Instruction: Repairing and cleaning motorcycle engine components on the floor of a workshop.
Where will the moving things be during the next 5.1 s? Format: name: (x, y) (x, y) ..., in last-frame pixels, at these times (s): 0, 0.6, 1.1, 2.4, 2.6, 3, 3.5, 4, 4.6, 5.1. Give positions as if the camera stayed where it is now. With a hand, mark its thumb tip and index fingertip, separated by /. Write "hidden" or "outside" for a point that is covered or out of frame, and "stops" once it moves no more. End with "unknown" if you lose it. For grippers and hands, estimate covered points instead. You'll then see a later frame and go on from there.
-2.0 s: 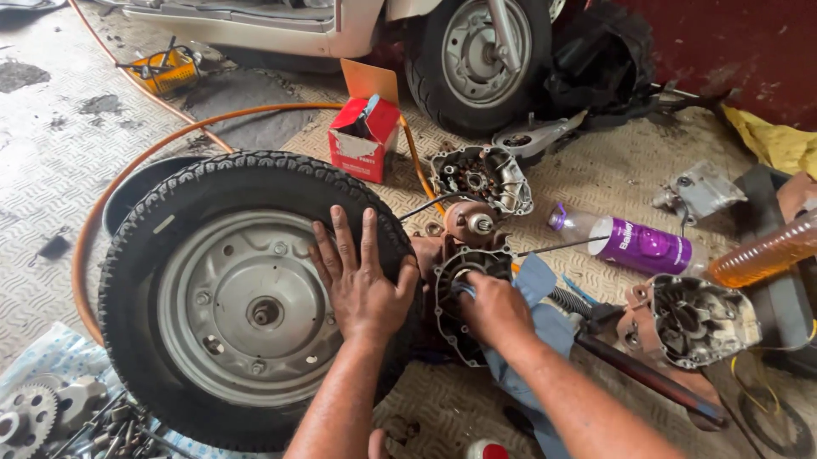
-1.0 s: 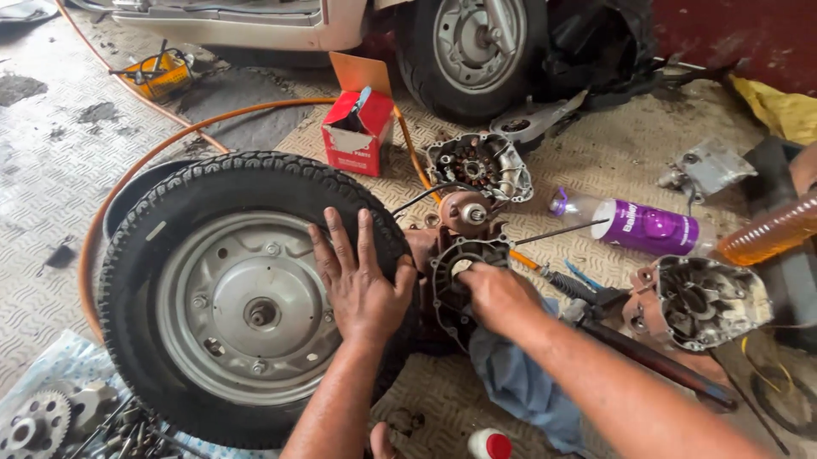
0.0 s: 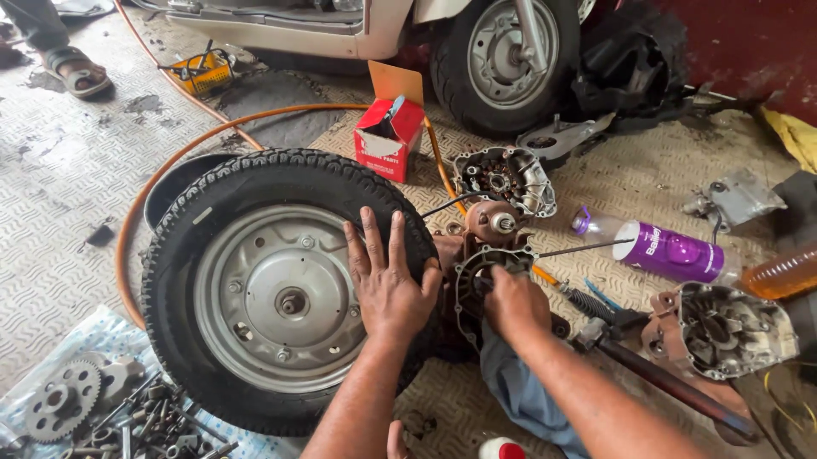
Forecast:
blue cleaning cloth: (521, 382) (528, 377) (540, 386) (567, 406) (539, 376) (519, 339) (530, 330) (527, 328) (523, 312) (517, 350)
left hand: (432, 264)/(395, 214) (430, 264)/(393, 215) (430, 266)/(394, 217) (547, 312)/(536, 316) (484, 275)/(493, 284) (453, 278)/(467, 272) (476, 264)/(489, 257) (485, 266)/(493, 257) (484, 269)/(493, 264) (496, 272)/(492, 271)
right hand: (497, 295)/(494, 285) (493, 295)/(483, 278) (501, 300)/(500, 299) (566, 379)/(556, 342) (592, 330)/(582, 306) (520, 308)/(537, 265) (541, 303)/(547, 260) (530, 305)/(535, 265) (523, 313)/(537, 259) (524, 313)/(531, 267)

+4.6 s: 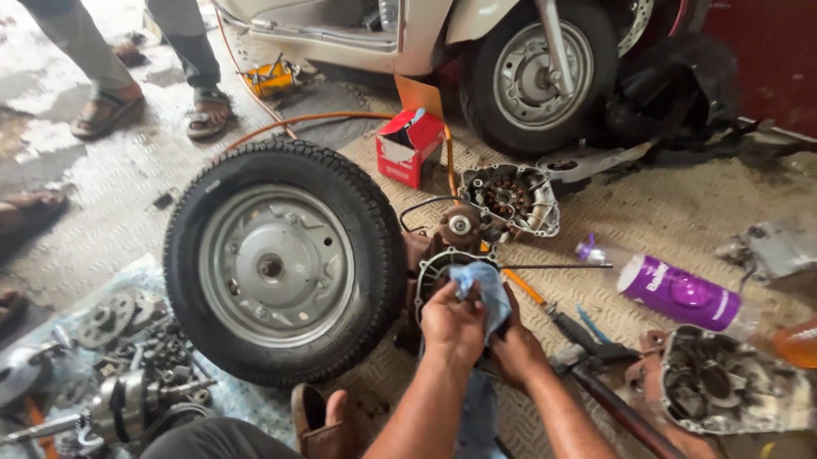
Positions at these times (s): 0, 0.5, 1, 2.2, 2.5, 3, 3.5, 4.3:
blue cleaning cloth: (485, 331) (471, 367) (486, 357) (467, 374) (470, 361) (460, 375) (471, 381) (477, 398)
left hand: (455, 282)/(463, 278) (465, 287)/(462, 286) (463, 281)/(462, 276) (465, 300)/(467, 285) (464, 297)/(471, 278) (471, 296)/(471, 287) (454, 306)/(449, 306) (479, 291)/(476, 293)
right hand: (488, 333)/(514, 282) (485, 332)/(506, 289) (485, 323)/(499, 299) (498, 341)/(514, 290) (498, 346)/(516, 293) (495, 347)/(515, 294) (493, 345)/(514, 293) (490, 342)/(508, 292)

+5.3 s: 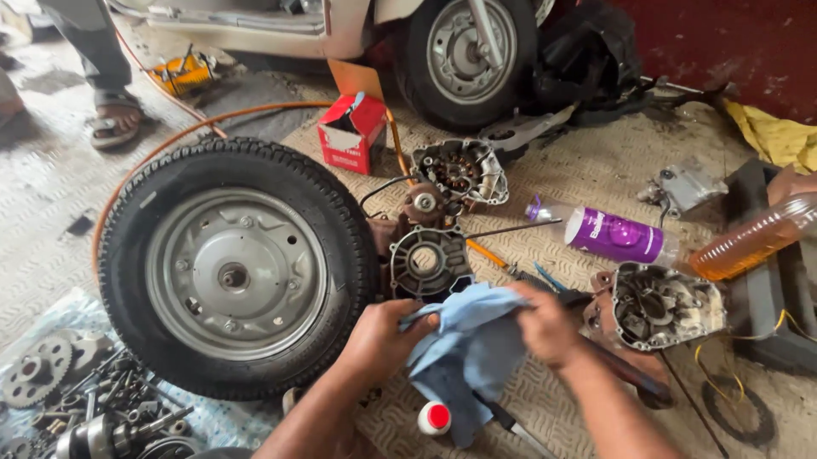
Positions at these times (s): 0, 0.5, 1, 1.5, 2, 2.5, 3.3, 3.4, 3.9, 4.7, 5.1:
blue cleaning cloth: (468, 344) (522, 351) (484, 331) (442, 364) (456, 344) (443, 349) (450, 334) (447, 332) (453, 346) (447, 349) (447, 350)
knife with dark grey handle: (514, 427) (514, 427) (514, 427) (512, 409) (582, 317) (447, 299) (470, 271) (462, 256) hidden hidden (429, 325)
left hand: (443, 322)/(437, 318) (425, 301)/(421, 308) (446, 311)/(432, 266) (418, 302)/(412, 303) (429, 280)/(430, 265) (434, 282)/(423, 261) (384, 258)/(365, 212) (389, 262)/(378, 221) (419, 294)/(416, 272) stops
right hand: (520, 315)/(496, 297) (584, 319)/(558, 306) (544, 320)/(529, 302) (522, 437)/(516, 423) (568, 327)/(573, 320) (451, 302)/(458, 294) (480, 276)/(473, 266) (468, 267)/(459, 261) (465, 326)/(476, 322) (456, 324)/(454, 312) (435, 315)/(442, 313)

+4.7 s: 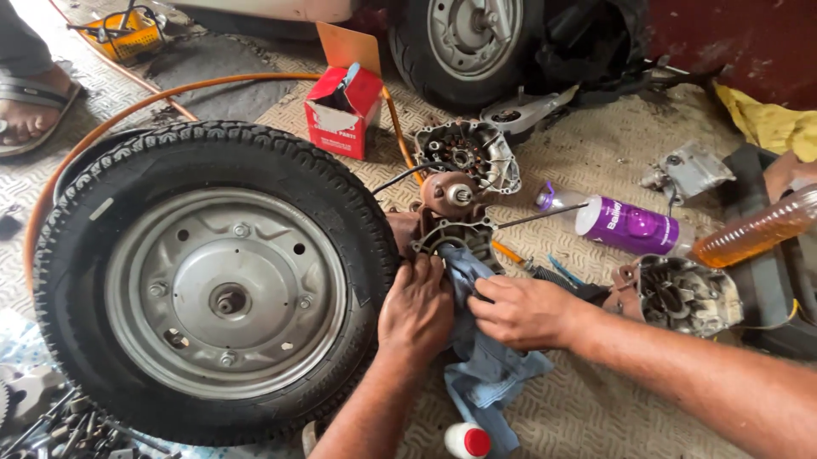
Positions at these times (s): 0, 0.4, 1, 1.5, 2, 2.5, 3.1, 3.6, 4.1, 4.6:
blue cleaning cloth: (485, 357) (486, 359) (478, 343) (501, 341) (496, 348) (495, 354) (485, 340) (496, 337) (476, 346) (486, 350)
knife with dark grey handle: hidden (479, 337) (507, 270) (485, 243) (508, 348) (474, 314) (523, 298) (518, 263) (494, 279) (509, 286)
left hand: (445, 297)/(437, 282) (447, 299)/(440, 277) (447, 303)/(439, 301) (451, 304)/(444, 298) (448, 305)/(442, 297) (448, 308)/(442, 298) stops
right hand: (494, 328)/(490, 315) (471, 320)/(478, 317) (511, 253)/(502, 249) (466, 257)/(466, 265) (490, 328)/(499, 318) (467, 306)/(468, 306) (493, 287)/(489, 282) (487, 267)/(480, 266) (505, 275)/(497, 270) (484, 277)/(476, 272)

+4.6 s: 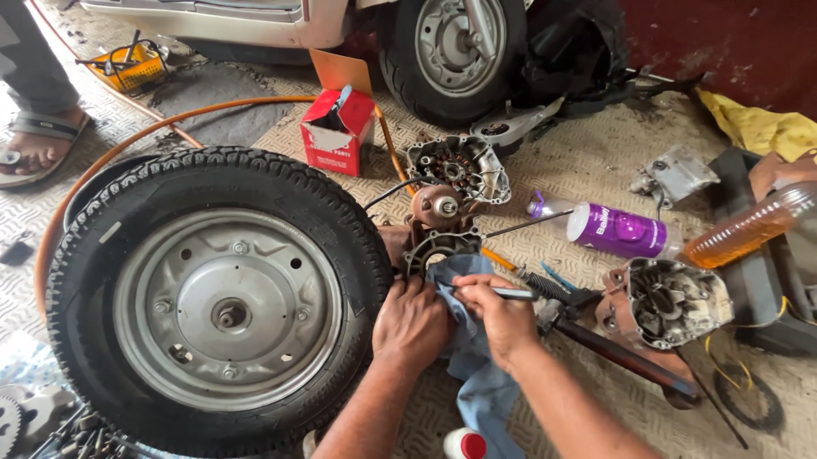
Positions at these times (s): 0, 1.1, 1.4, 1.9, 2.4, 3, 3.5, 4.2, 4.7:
blue cleaning cloth: (479, 357) (493, 365) (489, 368) (485, 347) (482, 362) (476, 368) (476, 360) (489, 359) (524, 366)
knife with dark grey handle: (495, 292) (490, 348) (473, 325) (499, 272) (492, 321) (476, 306) (499, 283) (529, 290) (587, 317)
left hand: (443, 314)/(436, 312) (443, 316)/(438, 308) (445, 313)/(439, 308) (448, 314)/(437, 313) (448, 316)/(440, 314) (445, 318)/(439, 318) (447, 317)/(440, 317) (460, 319)/(457, 291) (518, 386)/(540, 356)
right hand: (475, 285)/(467, 280) (480, 330)/(481, 315) (469, 323)/(465, 319) (479, 283)/(474, 280) (484, 314)/(471, 310) (466, 295)/(465, 293) (470, 287)/(466, 284) (520, 287)/(524, 281) (569, 319)/(570, 297)

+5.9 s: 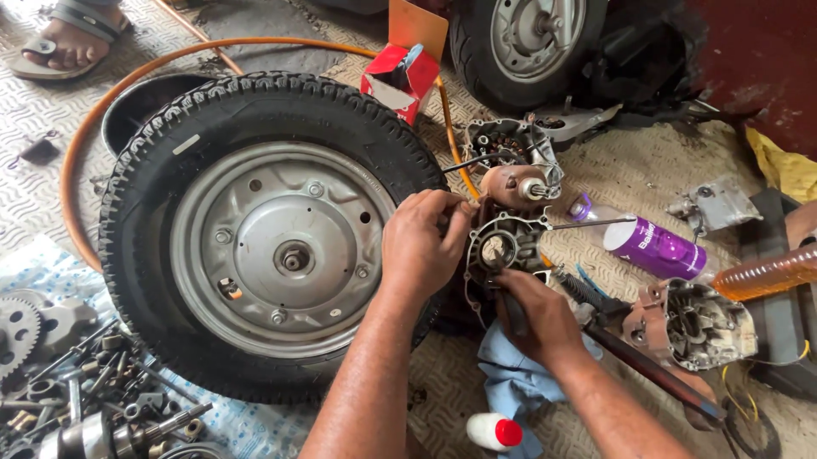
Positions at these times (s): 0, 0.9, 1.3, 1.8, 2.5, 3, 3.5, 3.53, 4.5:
knife with dark grey handle: (513, 306) (557, 283) (561, 285) (538, 310) (550, 311) (555, 309) (523, 336) (522, 332) (540, 303)
left hand: (467, 210)/(460, 210) (464, 213)/(462, 211) (471, 221)/(472, 210) stops
right hand: (501, 298)/(500, 274) (523, 279)/(529, 266) (531, 270)/(532, 274) (519, 284)/(525, 282) (520, 296)/(524, 287) (527, 296)/(525, 282) (511, 301)/(515, 289) (504, 305)/(508, 292) (504, 294)/(510, 284)

